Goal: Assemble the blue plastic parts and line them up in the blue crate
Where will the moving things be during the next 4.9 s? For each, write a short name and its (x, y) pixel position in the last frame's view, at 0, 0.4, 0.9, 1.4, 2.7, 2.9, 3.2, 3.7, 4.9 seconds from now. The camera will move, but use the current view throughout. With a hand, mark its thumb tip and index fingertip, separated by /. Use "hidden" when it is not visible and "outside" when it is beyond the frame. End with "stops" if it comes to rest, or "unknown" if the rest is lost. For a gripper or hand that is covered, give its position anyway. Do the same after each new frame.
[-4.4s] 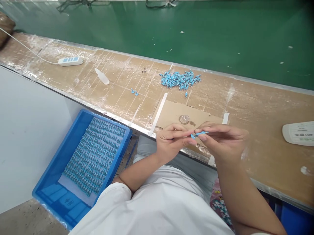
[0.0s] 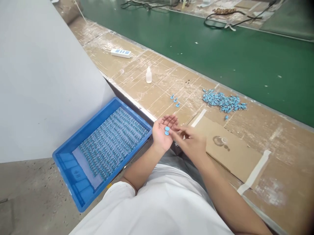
small blue plastic figurine: (226, 117) (226, 117) (226, 117) hidden (231, 123) (238, 129) (240, 137) (234, 139) (231, 140)
round blue plastic base: (167, 129) (183, 138) (213, 138) (203, 126) (206, 130) (207, 134) (209, 134) (207, 134) (211, 135)
round blue plastic base: (167, 133) (181, 142) hidden hidden hidden hidden hidden hidden hidden
left hand: (162, 119)/(167, 117) (179, 129)/(180, 134) (212, 137)/(215, 134) (203, 126)/(202, 122) (206, 130)/(205, 127) (209, 134)/(206, 130) (209, 136)/(207, 132) (208, 135)/(206, 130) (211, 136)/(209, 132)
right hand: (174, 129)/(175, 126) (182, 145)/(181, 142) (217, 141)/(218, 127) (226, 117)/(233, 115) (230, 122)/(230, 122) (242, 129)/(240, 127) (240, 135)/(242, 134) (236, 141)/(236, 139) (233, 141)/(236, 139)

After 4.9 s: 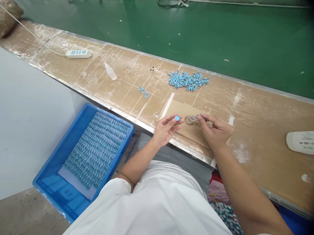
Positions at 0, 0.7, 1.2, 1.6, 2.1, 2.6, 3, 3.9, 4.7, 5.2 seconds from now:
small blue plastic figurine: (197, 117) (191, 121) (190, 121) (188, 121) (187, 120) (192, 125) (210, 130) (203, 137) (206, 134) (203, 136)
round blue plastic base: (177, 118) (183, 121) (183, 122) (182, 122) (181, 121) (185, 126) (200, 129) (195, 143) (200, 142) (199, 144)
thin wooden pick: hidden hidden hidden hidden hidden (165, 130) (170, 127) (175, 133) (179, 135) hidden
left hand: (177, 119)/(176, 116) (183, 123)/(182, 118) (183, 123)/(182, 119) (183, 122)/(181, 119) (182, 123)/(180, 119) (187, 127)/(185, 122) (203, 132)/(201, 126) (199, 148)/(183, 143) (202, 151)/(199, 139) (202, 154)/(195, 143)
right hand: (199, 118)/(201, 116) (192, 125)/(199, 120) (191, 126)/(197, 120) (189, 126)/(194, 120) (186, 125)/(191, 119) (189, 129)/(197, 124) (202, 132)/(214, 131) (197, 138)/(205, 133) (200, 135)/(207, 129) (198, 137)/(202, 130)

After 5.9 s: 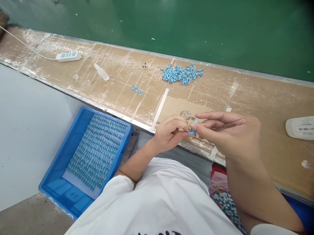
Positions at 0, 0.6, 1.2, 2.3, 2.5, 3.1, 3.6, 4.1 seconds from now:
small blue plastic figurine: (194, 124) (194, 128) (194, 128) (193, 133) (193, 133) (194, 131) (193, 131) (169, 114)
round blue plastic base: (192, 133) (192, 136) (193, 136) (191, 142) (191, 141) (192, 139) (192, 140) (163, 119)
left hand: (195, 142)/(189, 132) (193, 144)/(188, 136) (194, 144)/(190, 137) (192, 144)/(187, 139) (194, 148)/(189, 139) (197, 148)/(187, 137) (197, 152)/(188, 138) (162, 126)/(156, 117)
right hand: (189, 125)/(197, 116) (189, 127)/(195, 119) (190, 130)/(196, 118) (191, 136)/(192, 127) (192, 136)/(192, 127) (193, 132)/(194, 125) (190, 133)/(192, 124) (166, 116)/(169, 110)

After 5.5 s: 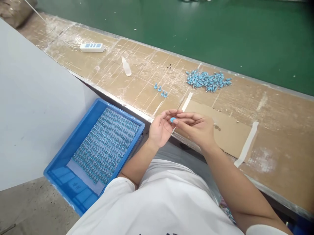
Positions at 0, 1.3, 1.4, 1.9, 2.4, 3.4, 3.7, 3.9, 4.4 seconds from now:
round blue plastic base: (173, 120) (179, 119) (181, 120) (182, 120) (183, 122) (193, 122) stops
small blue plastic figurine: hidden (212, 92) (214, 91) (212, 93) (227, 97) (225, 118) (221, 119) stops
left hand: (166, 112)/(175, 113) (180, 120)/(179, 117) (181, 120)/(180, 117) (184, 122)/(182, 117) (184, 124)/(182, 120) (194, 122)/(192, 119) (195, 122)/(193, 119) stops
right hand: (175, 121)/(177, 116) (212, 93)/(215, 91) (215, 93)/(216, 91) (211, 96)/(213, 93) (225, 95)/(225, 94) (225, 119)/(227, 117) (222, 121)/(221, 120) (221, 121)/(222, 118) (222, 121)/(224, 119)

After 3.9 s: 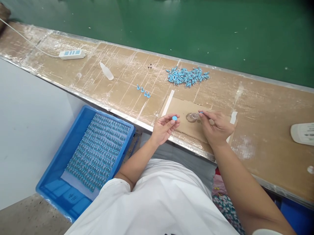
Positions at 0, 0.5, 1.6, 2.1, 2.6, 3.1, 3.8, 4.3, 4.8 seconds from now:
round blue plastic base: (175, 118) (175, 118) (189, 124) (188, 123) (186, 123) (186, 123) (193, 127) (196, 129) (199, 126)
small blue plastic figurine: (199, 114) (200, 113) (198, 122) (197, 122) (194, 123) (193, 122) (202, 127) (205, 129) (210, 126)
left hand: (176, 121)/(175, 115) (175, 120)/(175, 115) (188, 125)/(190, 119) (187, 124)/(190, 120) (186, 125)/(186, 120) (187, 126)/(185, 120) (194, 131)/(190, 123) (198, 133)/(194, 125) (203, 131)/(198, 122)
right hand: (201, 115)/(201, 113) (201, 115)/(203, 113) (199, 125)/(205, 120) (197, 125)/(203, 120) (193, 127)/(199, 121) (191, 126)/(197, 120) (195, 131)/(204, 127) (198, 130)/(205, 129) (202, 128)/(210, 126)

